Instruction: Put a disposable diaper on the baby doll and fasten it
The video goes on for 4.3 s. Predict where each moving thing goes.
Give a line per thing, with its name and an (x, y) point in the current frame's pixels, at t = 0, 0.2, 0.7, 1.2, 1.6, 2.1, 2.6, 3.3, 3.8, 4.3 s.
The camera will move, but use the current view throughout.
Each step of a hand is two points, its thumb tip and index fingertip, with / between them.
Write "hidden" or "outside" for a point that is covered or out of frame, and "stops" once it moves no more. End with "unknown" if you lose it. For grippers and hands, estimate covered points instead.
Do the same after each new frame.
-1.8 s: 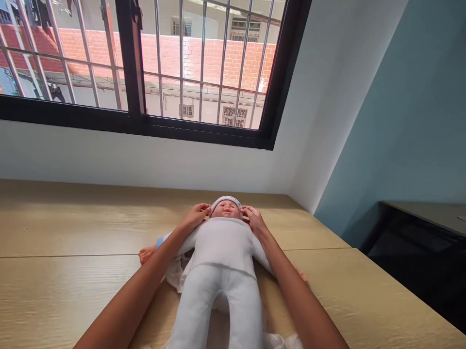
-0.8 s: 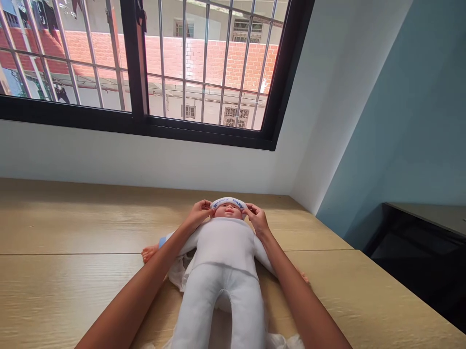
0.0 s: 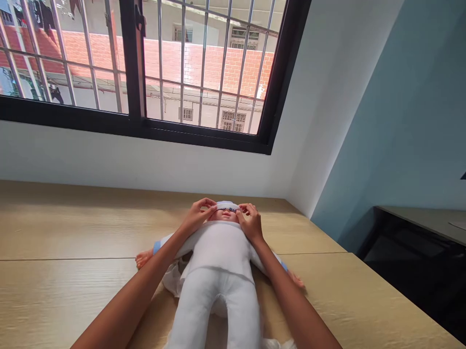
white disposable diaper: (174, 279) (174, 279) (174, 279) (174, 279) (174, 279) (174, 279) (174, 279) (174, 279) (174, 279) outside
left hand: (218, 207)/(216, 208) (222, 208)/(221, 207) (219, 202)/(218, 203) (218, 206)/(216, 206) (217, 201)/(217, 202) (217, 198)/(216, 198) (217, 200)/(216, 200) (217, 200)/(216, 203) (212, 200)/(210, 201) outside/(222, 340)
right hand: (239, 212)/(238, 212) (239, 214)/(238, 214) (238, 204)/(236, 207) (236, 206)/(235, 207) (237, 203)/(238, 206) (235, 201)/(236, 204) (238, 203)/(236, 206) (237, 204)/(236, 206) (241, 208)/(241, 212) outside

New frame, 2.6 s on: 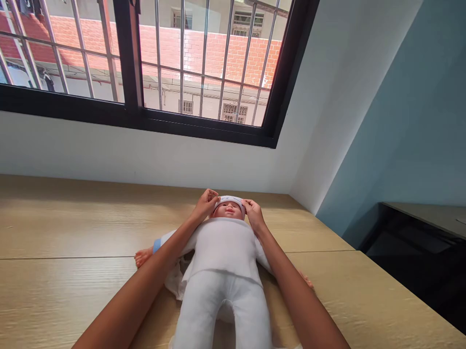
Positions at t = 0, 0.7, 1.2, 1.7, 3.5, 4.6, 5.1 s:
white disposable diaper: (176, 279) (176, 279) (176, 279) outside outside (229, 271) (229, 273)
left hand: (220, 196)/(219, 196) (220, 196)/(219, 199) (215, 196)/(212, 197) outside outside unknown
right hand: (242, 199)/(240, 202) (241, 200)/(240, 202) (247, 205)/(246, 208) outside outside (261, 250)/(262, 258) (253, 257)/(262, 269)

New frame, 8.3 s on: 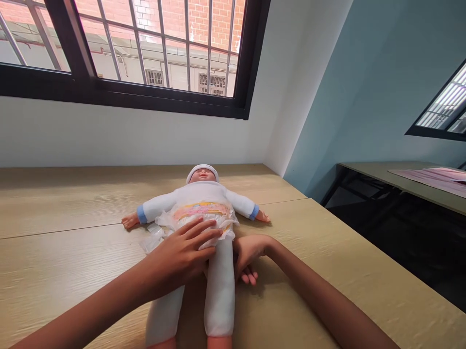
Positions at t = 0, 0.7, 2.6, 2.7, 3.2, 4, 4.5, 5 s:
white disposable diaper: (200, 219) (200, 220) (200, 221) (200, 220) (201, 221) (196, 222) (182, 218) (180, 221)
left hand: (207, 256)/(217, 255) (202, 263)/(209, 255) (204, 274)/(204, 277) (203, 275)/(201, 280) unknown
right hand: (231, 286)/(236, 283) (231, 260)/(226, 259) (242, 240)/(246, 244) (244, 232)/(250, 236) (247, 230)/(253, 227) (244, 221)/(234, 215) (248, 225)/(240, 217) (244, 218)/(241, 208)

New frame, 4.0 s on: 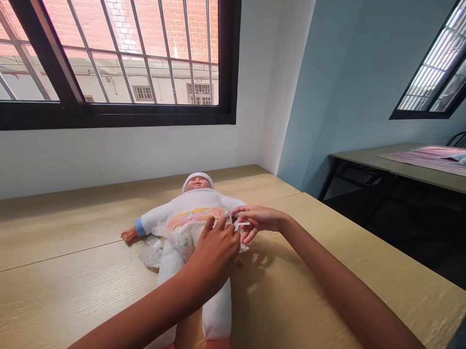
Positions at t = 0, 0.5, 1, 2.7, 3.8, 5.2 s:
white disposable diaper: (191, 231) (178, 228) (176, 232) (192, 233) (188, 231) (196, 235)
left hand: (239, 260)/(236, 247) (234, 222)/(230, 232) (233, 216)/(229, 214) (236, 251)/(239, 247) (238, 266)/(240, 237) (161, 248)/(154, 243)
right hand: (238, 224)/(229, 219) (242, 227)/(235, 220) (235, 221)/(234, 211) (230, 207)/(232, 202) (220, 211)/(219, 207) (228, 206)/(229, 202)

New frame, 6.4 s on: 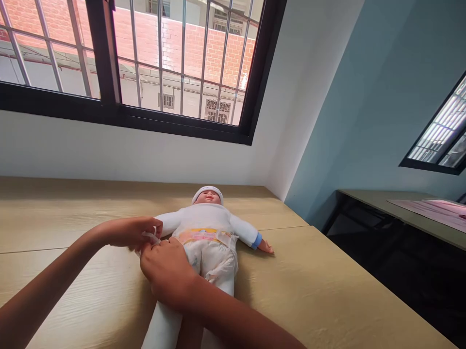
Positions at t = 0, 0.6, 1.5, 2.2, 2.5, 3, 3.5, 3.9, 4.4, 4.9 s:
white disposable diaper: (208, 251) (206, 252) (199, 261) (205, 262) (205, 259) (206, 255) (205, 255) (206, 256) (207, 262) (206, 258)
left hand: (154, 246)/(152, 244) (152, 246)/(153, 243) (170, 236)/(154, 240) (200, 234)/(191, 242) (206, 238)/(188, 243) (198, 239)/(191, 237) (194, 242)/(194, 241) (197, 239)/(195, 240) (196, 248)/(191, 245) (200, 243)/(193, 237)
right hand: (156, 274)/(147, 263) (134, 295)/(148, 286) (171, 245)/(181, 234) (190, 244)/(190, 241) (214, 234)/(209, 219) (230, 231)/(226, 229) (231, 231)/(228, 229) (216, 240)/(219, 235) (212, 248)/(222, 244) (211, 241)/(219, 241)

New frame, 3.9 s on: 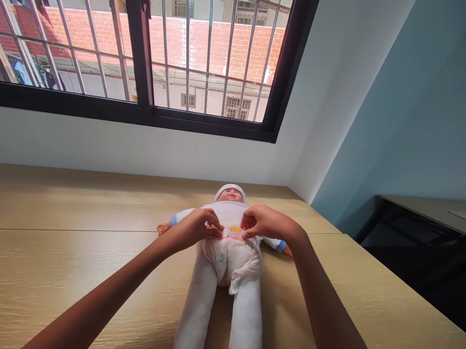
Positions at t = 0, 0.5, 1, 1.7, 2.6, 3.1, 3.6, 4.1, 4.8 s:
left hand: (224, 236)/(221, 236) (223, 244)/(217, 241) (226, 240)/(219, 234) (229, 234)/(221, 231) (231, 237)/(216, 235) (233, 235)/(218, 239) (231, 232)/(218, 237) (235, 238)/(230, 234) (225, 240)/(224, 237)
right hand: (242, 239)/(245, 234) (237, 247)/(247, 244) (238, 239)/(244, 240) (241, 235)/(242, 240) (241, 229)/(241, 231) (248, 240)/(252, 241) (247, 235)/(244, 229) (239, 242)/(237, 234) (248, 244)/(245, 241)

